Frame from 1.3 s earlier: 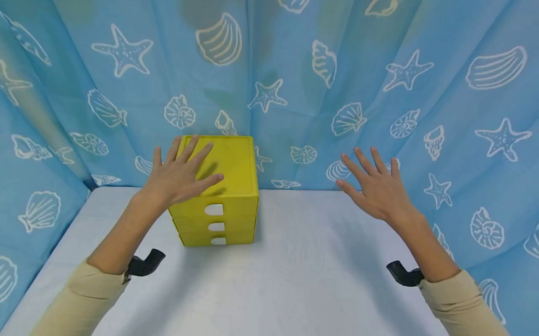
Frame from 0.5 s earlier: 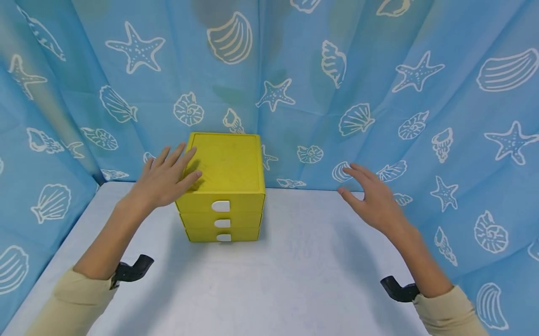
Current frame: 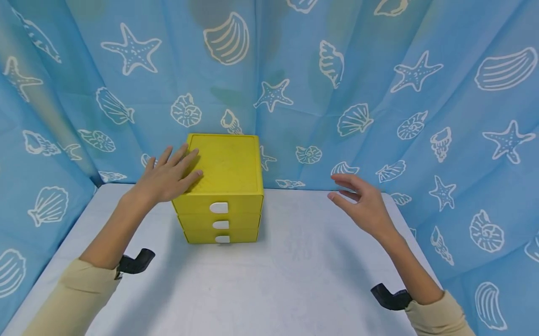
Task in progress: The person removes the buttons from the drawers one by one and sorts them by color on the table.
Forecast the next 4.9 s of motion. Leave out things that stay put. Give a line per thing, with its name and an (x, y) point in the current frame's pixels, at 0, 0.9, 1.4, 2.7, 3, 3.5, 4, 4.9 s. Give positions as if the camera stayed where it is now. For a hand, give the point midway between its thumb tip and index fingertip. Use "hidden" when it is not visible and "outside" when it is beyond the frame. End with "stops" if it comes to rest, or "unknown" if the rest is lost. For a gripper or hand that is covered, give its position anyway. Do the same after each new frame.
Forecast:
yellow drawer with white handle: (219, 205) (219, 205) (219, 205) (218, 206) (217, 209) (214, 219) (213, 230) (212, 231)
right hand: (332, 186) (286, 204) (256, 211) (228, 206) (228, 210) (226, 229) (225, 254) (247, 246)

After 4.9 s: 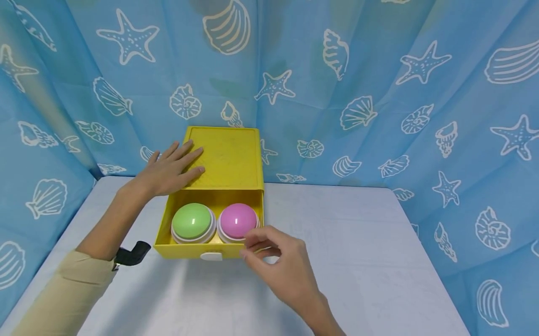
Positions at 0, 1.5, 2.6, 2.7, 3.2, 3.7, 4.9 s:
pink button with white base: (237, 223) (236, 223) (273, 181) (284, 178) (312, 181) (317, 191) (319, 200)
right hand: (247, 242) (241, 221) (280, 178) (289, 174) (314, 179) (318, 187) (319, 195)

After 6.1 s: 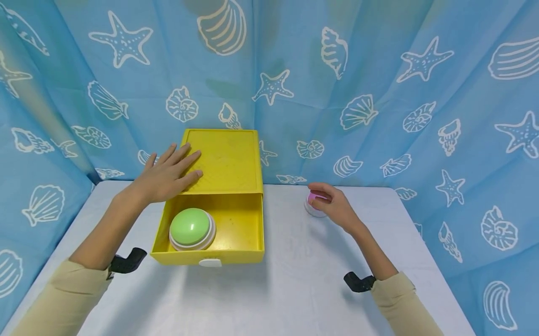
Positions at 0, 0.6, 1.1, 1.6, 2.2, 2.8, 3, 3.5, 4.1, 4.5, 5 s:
green button with white base: (191, 229) (191, 229) (191, 229) (191, 229) (191, 229) (190, 227) (192, 227) (196, 222) (240, 195) (287, 182) (326, 180)
right hand: (311, 193) (286, 193) (248, 188) (221, 195) (205, 214) (200, 223) (201, 223) (205, 217) (248, 191) (293, 180) (330, 177)

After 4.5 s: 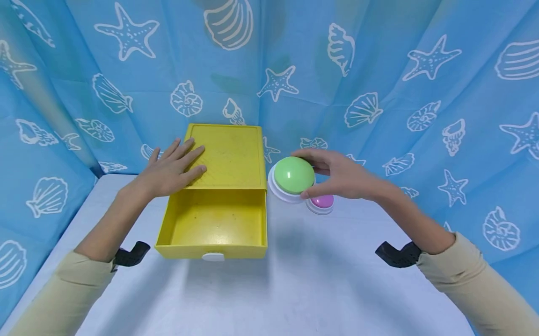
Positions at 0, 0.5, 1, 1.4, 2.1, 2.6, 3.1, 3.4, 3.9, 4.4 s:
green button with white base: (292, 179) (331, 177) (345, 185) (354, 189) (351, 198) (348, 202) (348, 203) (349, 203) (354, 202) (354, 202)
right hand: (297, 177) (334, 175) (348, 182) (355, 186) (354, 195) (352, 199) (352, 201) (352, 200) (353, 190) (329, 200)

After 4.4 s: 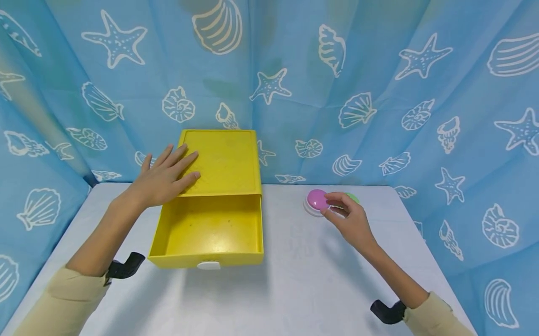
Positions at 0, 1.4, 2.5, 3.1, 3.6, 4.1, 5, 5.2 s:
yellow drawer with white handle: (209, 232) (209, 232) (209, 230) (210, 221) (211, 216) (213, 210) stops
right hand: (325, 202) (242, 281) (225, 258) (225, 234) (224, 224) (224, 214) stops

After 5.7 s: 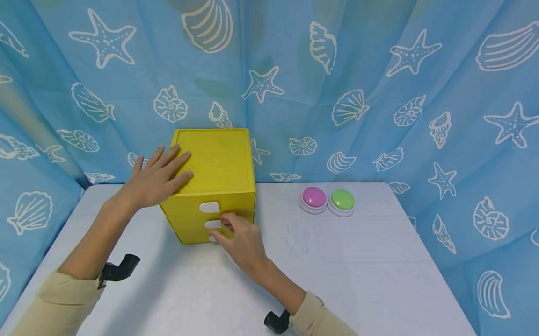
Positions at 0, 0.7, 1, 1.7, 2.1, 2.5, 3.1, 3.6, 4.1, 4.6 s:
yellow drawer with white handle: (211, 224) (210, 223) (210, 224) (210, 231) (210, 239) (208, 247) (207, 253) stops
right hand: (221, 225) (222, 222) (222, 223) (223, 238) (222, 250) (220, 268) (220, 284) (223, 285) (238, 261) (236, 242)

